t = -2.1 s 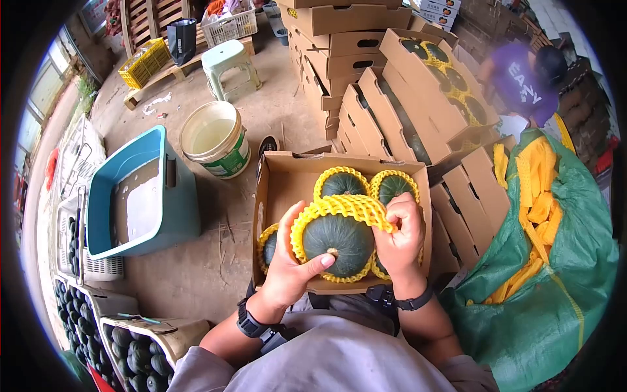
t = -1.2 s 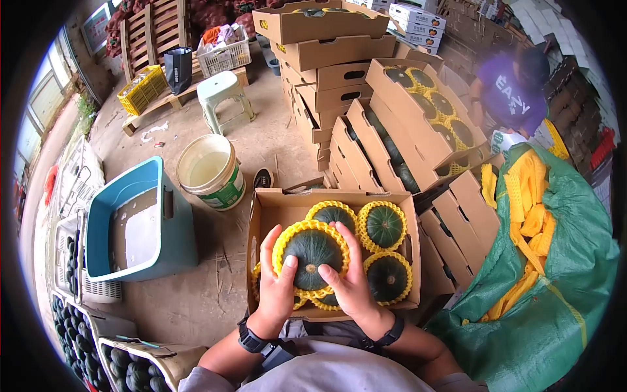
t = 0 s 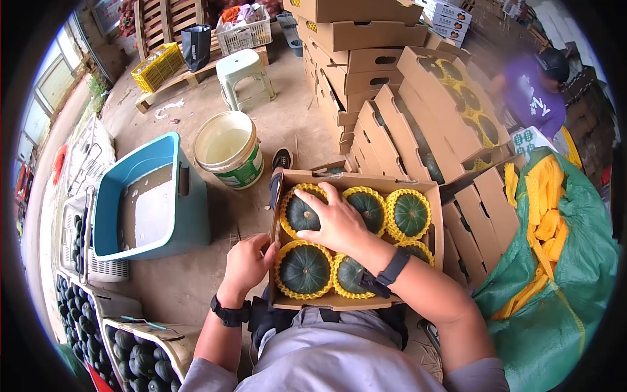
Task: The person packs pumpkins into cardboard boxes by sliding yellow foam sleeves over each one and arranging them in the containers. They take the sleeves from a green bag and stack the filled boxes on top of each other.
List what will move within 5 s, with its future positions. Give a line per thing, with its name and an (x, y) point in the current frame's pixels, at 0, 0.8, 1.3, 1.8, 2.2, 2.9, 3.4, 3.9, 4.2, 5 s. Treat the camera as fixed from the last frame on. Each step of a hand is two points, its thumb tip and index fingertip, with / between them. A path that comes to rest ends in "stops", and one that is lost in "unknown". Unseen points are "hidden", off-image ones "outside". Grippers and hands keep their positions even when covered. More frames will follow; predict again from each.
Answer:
brown cardboard box: (355, 240) (344, 253) outside outside stops
brown cardboard box: hidden (342, 184) (342, 184) (342, 184) (342, 184) (337, 206) (330, 210) (403, 232) (419, 246) (406, 231)
dark green pumpkin: (305, 212) (288, 220) outside outside hidden hidden hidden hidden hidden hidden
yellow foam sleeve: (302, 192) (288, 199) outside outside hidden hidden hidden hidden hidden hidden
dark green pumpkin: hidden hidden hidden hidden (386, 195) (354, 221) (368, 215) (464, 215) (468, 231) (449, 213)
dark green pumpkin: hidden hidden hidden hidden (364, 201) (326, 235) (347, 245) (449, 269) (453, 277) (438, 256)
dark green pumpkin: hidden hidden hidden (376, 176) (376, 176) (345, 197) (344, 196) (417, 203) (432, 220) (417, 206)
dark green pumpkin: hidden hidden hidden (356, 182) (356, 182) (319, 210) (323, 222) (404, 273) (421, 281) (407, 255)
left hand: (276, 246)/(267, 251) (248, 296)/(253, 258) outside outside (295, 12)/(293, 15) (320, 178)/(312, 174) (298, 181)/(287, 177) (274, 215)/(296, 222) (324, 229)/(332, 236) (368, 336)/(383, 326)
right hand: (301, 231)/(301, 191) (439, 294)/(427, 267) (531, 138)/(503, 98) (427, 220)/(423, 201) (402, 233)/(399, 223) (344, 247)/(340, 250) (367, 242)/(365, 245) (492, 243)/(480, 242) (494, 254)/(487, 256) (540, 236)/(556, 230)

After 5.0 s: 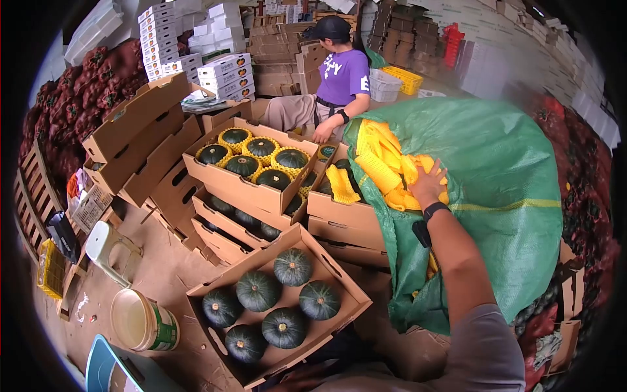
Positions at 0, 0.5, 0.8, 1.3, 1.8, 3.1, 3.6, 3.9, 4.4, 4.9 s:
brown cardboard box: (276, 306) (282, 307) (284, 321) (281, 315) stops
dark green pumpkin: (293, 268) (302, 272) (300, 283) stops
dark green pumpkin: (319, 300) (327, 309) stops
dark green pumpkin: (258, 290) (264, 294) (263, 311) stops
dark green pumpkin: (284, 327) (289, 334) (293, 349) (285, 350) stops
yellow foam sleeve: (419, 172) (417, 179) (449, 152) (243, 344) (247, 331) (273, 354) (286, 348) (312, 349) (317, 326) (309, 366)
left hand: outside/(324, 379) (273, 382)/(271, 374) outside/(291, 385) unknown
right hand: (409, 186)/(421, 165) (432, 191)/(430, 177) (456, 170)/(453, 161) (290, 372)/(264, 349) (289, 339)/(276, 328) (290, 361)/(275, 352) (299, 356)/(285, 350) (302, 350)/(286, 333) (318, 296)/(322, 282) (335, 298)/(305, 305)

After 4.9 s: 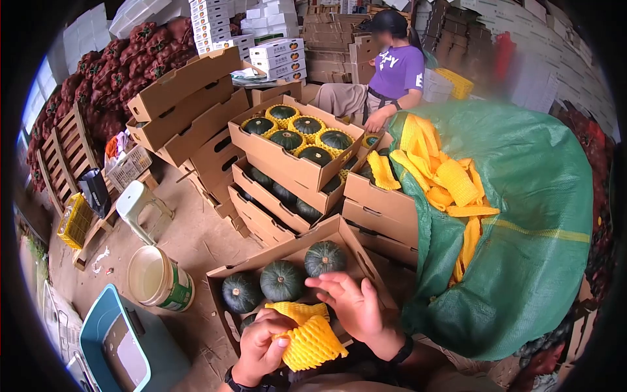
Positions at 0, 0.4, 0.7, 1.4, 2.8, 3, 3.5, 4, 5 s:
dark green pumpkin: (325, 260) (325, 260) (315, 261) (291, 334) (327, 255) stops
dark green pumpkin: (345, 298) (345, 298) (345, 298) (345, 298) (345, 298) (345, 298) hidden hidden (330, 293)
yellow foam sleeve: (312, 343) (274, 323) (283, 310) (282, 296) (321, 258) (316, 257) (325, 234) stops
yellow foam sleeve: (297, 312) hidden hidden hidden (275, 332) (258, 312) (278, 319) (309, 315) (279, 310)
left hand: (289, 337)/(288, 336) (198, 357)/(263, 291) (250, 312)/(261, 280) (265, 354)/(271, 306) (283, 340)/(282, 313) (262, 321)/(257, 311) (291, 327)/(247, 301) (266, 342)/(244, 292) (293, 341)/(280, 291)
right hand: (357, 277)/(324, 280) (297, 338)/(282, 313) (321, 284)/(302, 250) (304, 304)/(288, 292) (329, 282)/(307, 248) (317, 277)/(302, 244) (284, 318)/(287, 296) (334, 303)/(302, 288) (328, 311)/(335, 267)

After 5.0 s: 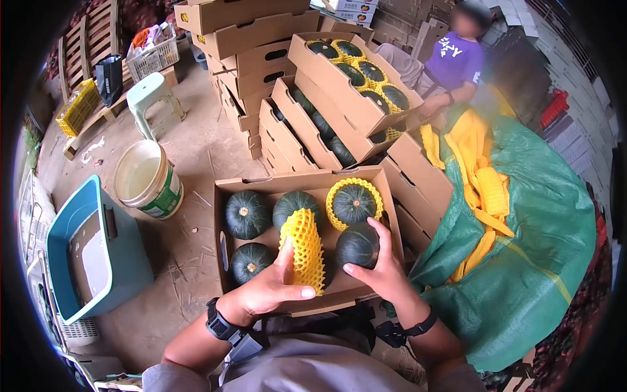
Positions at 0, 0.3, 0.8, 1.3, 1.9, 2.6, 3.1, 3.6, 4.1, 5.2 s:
dark green pumpkin: (358, 247) (317, 270) (319, 251) (315, 256) (373, 261) (367, 254) stops
yellow foam sleeve: (303, 251) (299, 221) (325, 224) (315, 224) (362, 261) (369, 235) stops
yellow foam sleeve: (431, 145) (431, 145) (431, 145) (431, 145) (431, 145) (431, 145) (339, 285) (334, 306) (342, 260) (283, 313)
left hand: (316, 293)/(305, 228) (288, 294)/(310, 237) (326, 272)/(286, 214) (303, 259)/(294, 219) (322, 296)/(330, 256) (315, 299)/(331, 257) (337, 298)/(319, 285) (334, 307)/(301, 293) (324, 277)/(335, 266) (244, 301)/(272, 309)
right hand: (348, 266)/(370, 221) (341, 258)/(314, 244) (358, 248)/(371, 237) (334, 267)/(344, 222) (365, 290)/(375, 235) (436, 158)/(448, 149) (380, 269)/(350, 263) (346, 305)/(335, 289) (367, 231)/(372, 215) (293, 293)/(295, 291)

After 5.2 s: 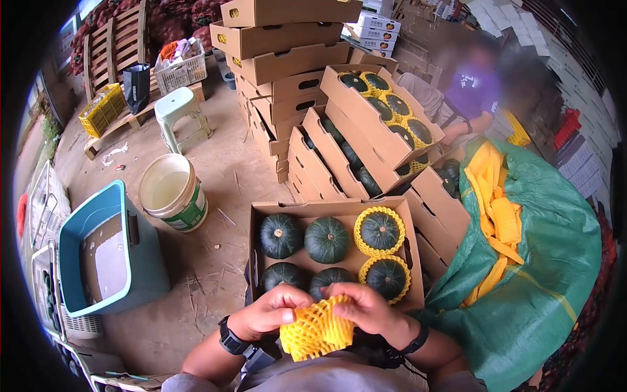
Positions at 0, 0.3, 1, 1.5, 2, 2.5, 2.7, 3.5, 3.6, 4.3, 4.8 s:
dark green pumpkin: (326, 239) (326, 239) (300, 261) (313, 264) (311, 262) (311, 260) (318, 237) (333, 237) stops
yellow foam sleeve: (316, 328) (296, 284) (265, 226) (328, 237) (317, 233) (292, 252) (299, 234) (331, 217) stops
yellow foam sleeve: hidden hidden (507, 219) (507, 219) (507, 219) (507, 219) (507, 219) (512, 218) (512, 218) (353, 305) (371, 286)
left hand: (288, 315)/(307, 324) (188, 294)/(298, 248) (277, 283)/(290, 239) (327, 280)/(298, 234) (312, 266)/(295, 225) (286, 250)/(307, 243) (264, 245)/(285, 236) (324, 269)/(319, 235) (330, 274)/(324, 233) (362, 312)/(348, 276) (340, 306)/(341, 248)
right hand: (330, 310)/(328, 308) (308, 297)/(296, 284) (371, 251)/(361, 221) (362, 246)/(381, 245) (336, 263)/(342, 225) (309, 287)/(320, 228) (318, 258)/(324, 204) (508, 233)/(521, 225) (510, 239)/(519, 234) (350, 297)/(350, 282) (403, 274)/(374, 258)

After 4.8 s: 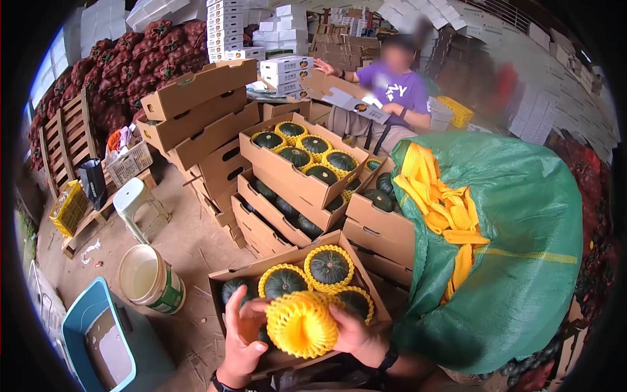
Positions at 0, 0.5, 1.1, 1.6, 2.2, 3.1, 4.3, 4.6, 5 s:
dark green pumpkin: hidden hidden (296, 328) (320, 301) (290, 331) (287, 328) (301, 328) (301, 328) hidden
yellow foam sleeve: (302, 323) (296, 328) (225, 320) (255, 319) (285, 305) (276, 328) (303, 309) (303, 309) hidden
yellow foam sleeve: hidden hidden hidden hidden hidden hidden (463, 263) (456, 251) (290, 345)
left hand: (265, 345)/(260, 299) (227, 321)/(289, 315) (201, 336)/(214, 295) (276, 351)/(254, 301) (286, 350)/(258, 305) (269, 340)/(276, 311) (293, 358)/(279, 316) (289, 351)/(283, 312) (274, 359)/(274, 327)
right hand: (330, 306)/(299, 299) (303, 275)/(298, 283) (298, 350)/(286, 302) (338, 309)/(322, 275) (315, 298)/(331, 298) (285, 362)/(266, 305) (464, 268)/(476, 244) (463, 249)/(473, 223) (319, 344)/(295, 313)

